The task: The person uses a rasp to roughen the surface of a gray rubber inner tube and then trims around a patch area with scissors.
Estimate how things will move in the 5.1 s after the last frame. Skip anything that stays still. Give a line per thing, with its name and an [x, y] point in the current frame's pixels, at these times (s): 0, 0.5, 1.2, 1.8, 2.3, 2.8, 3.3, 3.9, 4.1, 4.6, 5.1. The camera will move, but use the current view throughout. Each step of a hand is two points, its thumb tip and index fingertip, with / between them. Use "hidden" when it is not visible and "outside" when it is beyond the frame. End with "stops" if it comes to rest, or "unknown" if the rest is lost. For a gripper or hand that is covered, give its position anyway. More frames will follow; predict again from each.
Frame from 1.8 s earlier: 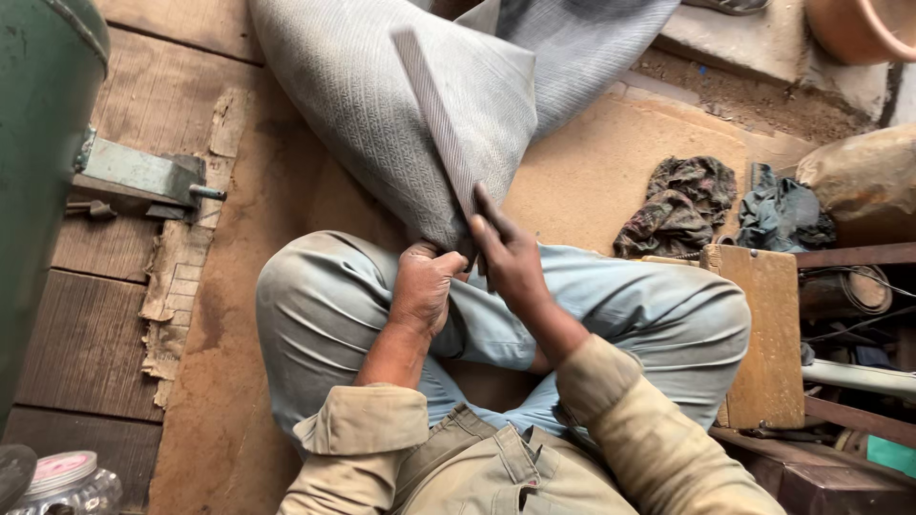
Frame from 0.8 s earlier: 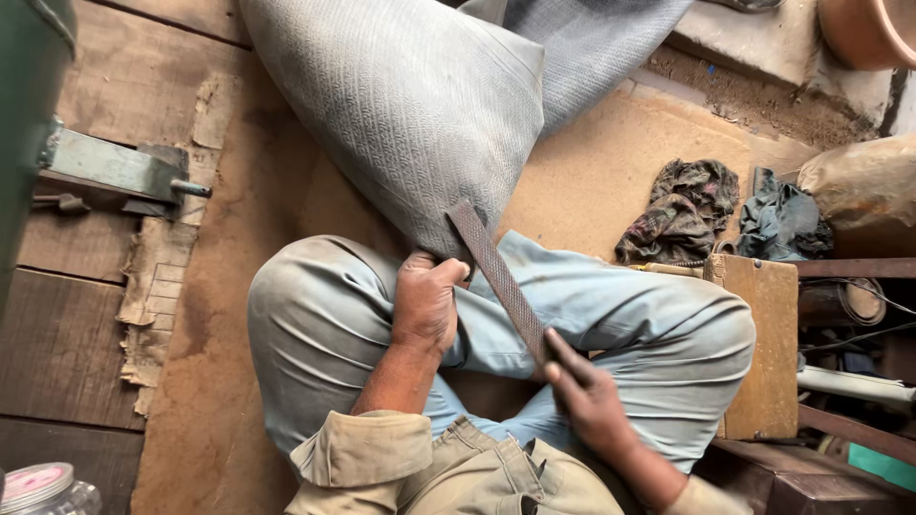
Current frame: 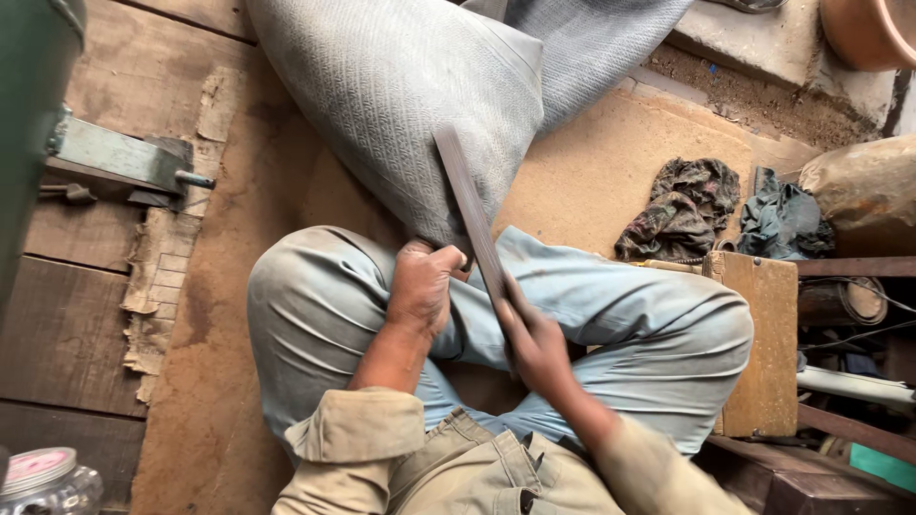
gray rubber inner tube: [422, 100] [419, 95] [471, 82] [473, 83] [477, 84] [469, 86] [457, 94] [419, 101] [416, 101] [426, 107] [429, 101]
large flat brown rasp: [478, 233] [514, 282] [554, 227] [572, 257] [575, 274] [581, 241] [551, 159] [494, 196] [489, 192] [490, 187] [497, 188]
left hand: [465, 254]/[470, 241] [457, 251]/[455, 227] [529, 229]/[528, 218] [549, 237]/[552, 234] [546, 240]/[548, 236] [541, 240]/[541, 237] [477, 231]/[478, 234] [422, 209]/[434, 202] [421, 207]/[440, 209] [415, 203]/[433, 204] [419, 200]/[438, 195]
right hand: [504, 309]/[506, 275] [542, 348]/[540, 313] [564, 295]/[565, 264] [577, 326]/[578, 295] [582, 343]/[581, 309] [592, 299]/[587, 273] [558, 229]/[557, 201] [525, 254]/[516, 258] [513, 254]/[509, 257] [508, 251]/[507, 254] [509, 265]/[519, 241]

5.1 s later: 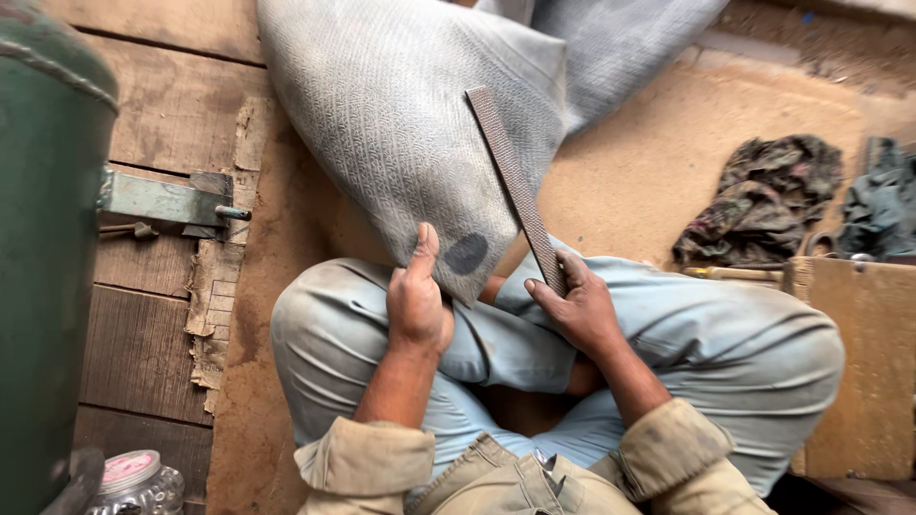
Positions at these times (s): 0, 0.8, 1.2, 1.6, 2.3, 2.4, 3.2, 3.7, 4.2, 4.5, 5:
gray rubber inner tube: [426, 117] [417, 105] [427, 102] [402, 102] [409, 106] [408, 105] [435, 101] [411, 106] [400, 115] [413, 109] [400, 97]
large flat brown rasp: [518, 197] [528, 257] [456, 187] [515, 263] [525, 299] [507, 279] [465, 198] [530, 295] [486, 187] [492, 254] [521, 284]
left hand: [420, 228]/[446, 216] [461, 272]/[457, 236] [457, 262]/[459, 237] [449, 264]/[446, 229] [455, 267]/[456, 236] [454, 264]/[458, 239] [461, 264]/[470, 257] [459, 268]/[462, 249] [454, 269]/[456, 241] [461, 267]/[469, 259] [453, 270]/[456, 239]
right hand: [530, 284]/[545, 254] [573, 342]/[575, 299] [501, 284]/[506, 245] [565, 348]/[567, 308] [567, 388]/[567, 342] [545, 370]/[546, 329] [508, 301]/[513, 260] [575, 381]/[576, 338] [534, 276]/[537, 241] [526, 343]/[531, 303] [557, 360]/[558, 322]

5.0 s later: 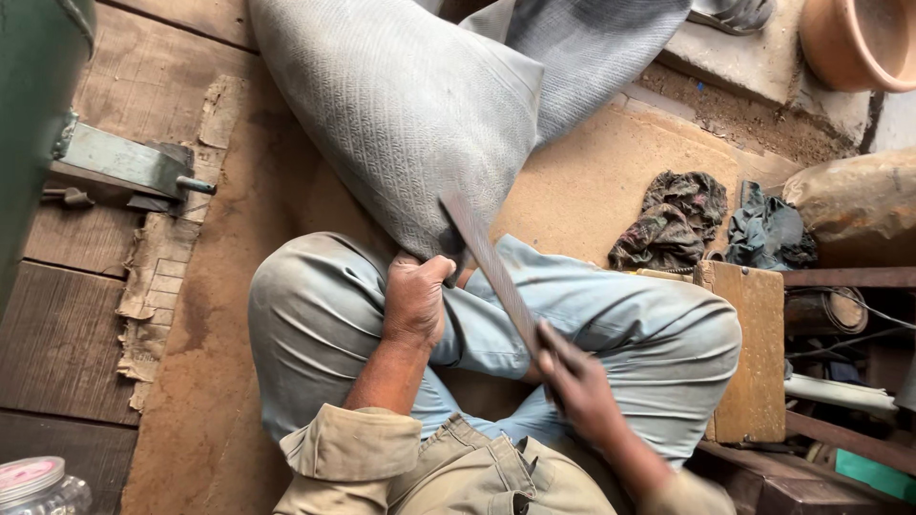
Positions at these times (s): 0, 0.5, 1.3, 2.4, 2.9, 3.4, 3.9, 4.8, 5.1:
gray rubber inner tube: [415, 107] [418, 117] [425, 123] [438, 107] [419, 114] [409, 116] [419, 112] [425, 116] [427, 119]
large flat brown rasp: [502, 286] [475, 153] [498, 211] [506, 298] [487, 180] [452, 148] [474, 248] [461, 136] [515, 297]
left hand: [449, 265]/[453, 237] [453, 268]/[465, 250] [446, 263]/[452, 246] [456, 269]/[457, 251] [450, 256]/[452, 238] [449, 258]/[454, 237] [452, 264]/[458, 248] [462, 268]/[471, 259] [475, 279]/[473, 271]
right hand: [537, 352]/[534, 321] [507, 240]/[509, 214] [532, 292]/[534, 260] [541, 368]/[536, 334] [517, 256]/[517, 230] [482, 230]/[484, 200] [503, 324]/[503, 294] [484, 220]/[486, 189] [549, 371]/[544, 338]

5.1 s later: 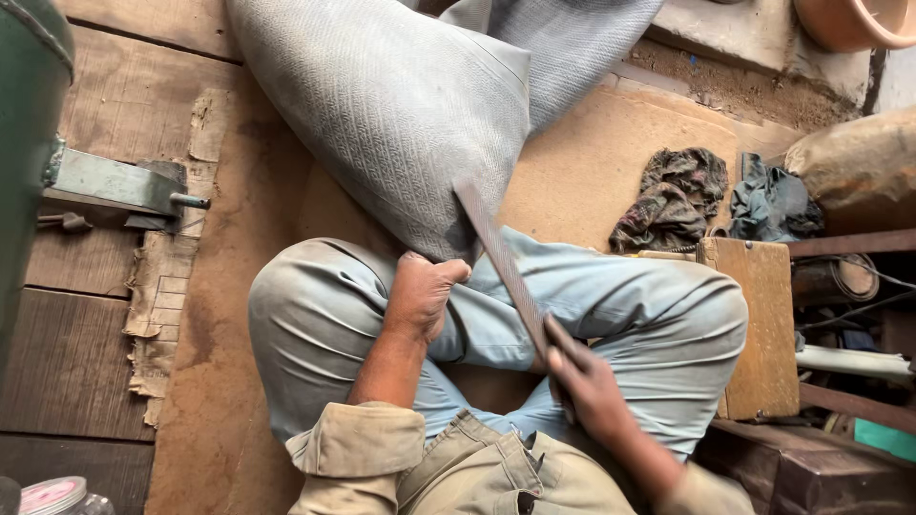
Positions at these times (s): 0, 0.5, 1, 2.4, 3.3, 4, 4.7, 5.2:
gray rubber inner tube: [408, 107] [405, 105] [402, 108] [403, 109] [414, 128] [412, 126] [428, 110] [464, 129]
large flat brown rasp: [512, 283] [479, 148] [447, 144] [435, 119] [489, 147] [487, 136] [504, 152] [548, 187]
left hand: [469, 269]/[467, 261] [453, 262]/[461, 252] [458, 262]/[461, 256] [458, 267]/[468, 261] [426, 215]/[436, 215] [419, 215]/[432, 212] [416, 213]/[436, 206] [432, 214]/[437, 197]
right hand: [551, 356]/[545, 323] [504, 237]/[503, 209] [481, 235]/[481, 209] [475, 204]/[475, 175] [504, 225]/[516, 238] [505, 221]/[517, 239] [504, 227]/[500, 236] [607, 219]/[611, 212]

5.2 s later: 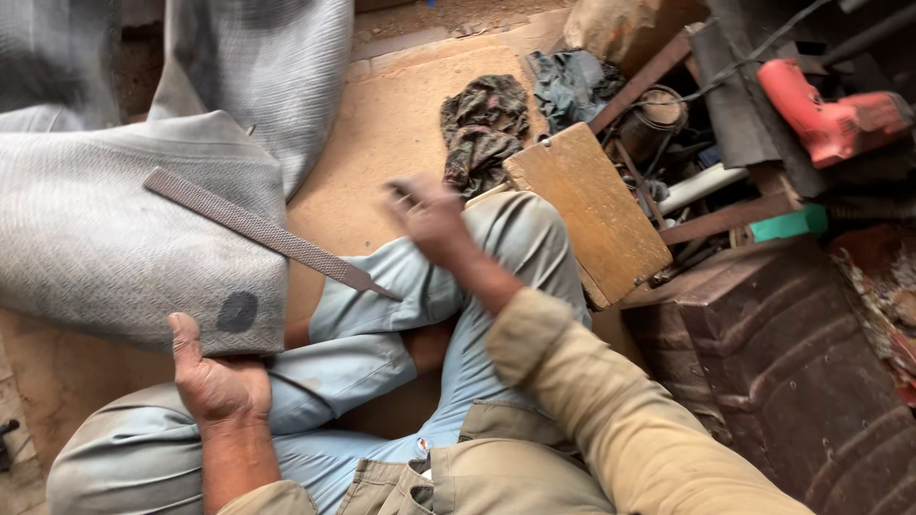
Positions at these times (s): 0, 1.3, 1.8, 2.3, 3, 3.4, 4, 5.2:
gray rubber inner tube: [157, 207] [184, 187] [266, 152] [271, 170] [251, 162] [180, 173] [118, 182] [66, 195]
low wooden stool: [590, 212] [616, 196] [707, 276] [716, 470] [629, 405] stops
yellowish hinged plastic box: hidden [535, 222] [535, 222] [535, 222] [535, 222] [521, 214] [439, 137] [372, 144]
left hand: [172, 316]/[193, 283] [178, 298]/[193, 266] [186, 288]/[203, 252] [196, 316]/[212, 278] [172, 312]/[188, 272] [177, 320]/[189, 281] [174, 325]/[190, 292] [180, 329]/[191, 299]
right hand: [383, 197]/[388, 186] [669, 177]/[672, 218] [790, 264]/[746, 268] [771, 427]/[741, 445] [632, 320]/[640, 308] [545, 293]/[552, 239] [457, 171]/[471, 135] [433, 175]/[436, 166]

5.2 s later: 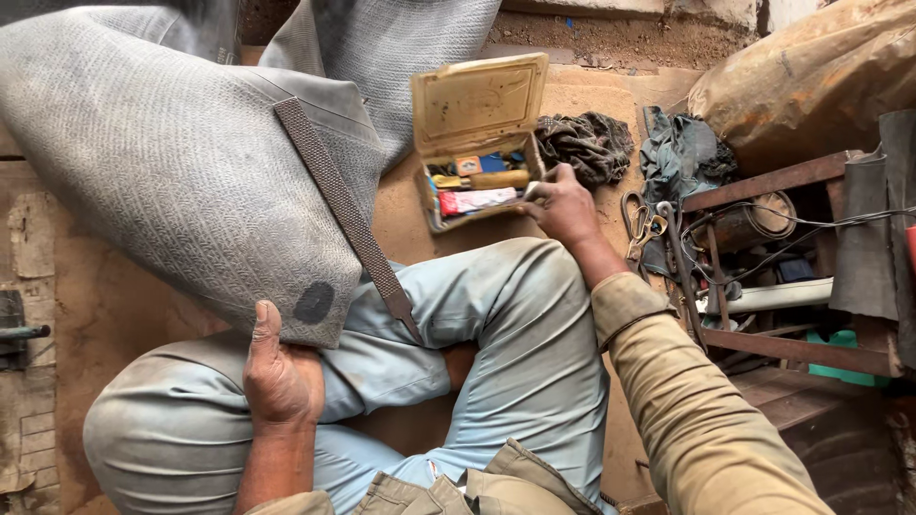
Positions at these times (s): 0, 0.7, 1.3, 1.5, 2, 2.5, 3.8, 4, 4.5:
gray rubber inner tube: [208, 157] [224, 122] [251, 116] [258, 120] [379, 131] [389, 131] [263, 162] stops
yellowish hinged plastic box: [481, 164] [478, 145] stops
wooden-handled patch roller: [487, 180] [468, 172] [486, 143] [495, 137] [496, 164] stops
small silvery rasp: hidden hidden hidden hidden hidden [675, 287] [700, 260] [626, 213] [326, 256]
left hand: [261, 307]/[272, 273] [263, 295]/[274, 261] [263, 291]/[271, 260] [264, 293]/[276, 263] [236, 292]/[251, 267] [253, 288]/[255, 255] [310, 321]/[254, 306] [384, 323]/[386, 307] [339, 305]/[337, 262]
right hand: [523, 208]/[529, 199] [487, 191]/[492, 164] [506, 162]/[512, 137] [515, 159]/[521, 130] [559, 150]/[570, 138] [674, 290]/[679, 283] [753, 219]/[759, 233] [625, 236]/[631, 219] [569, 175]/[564, 167]

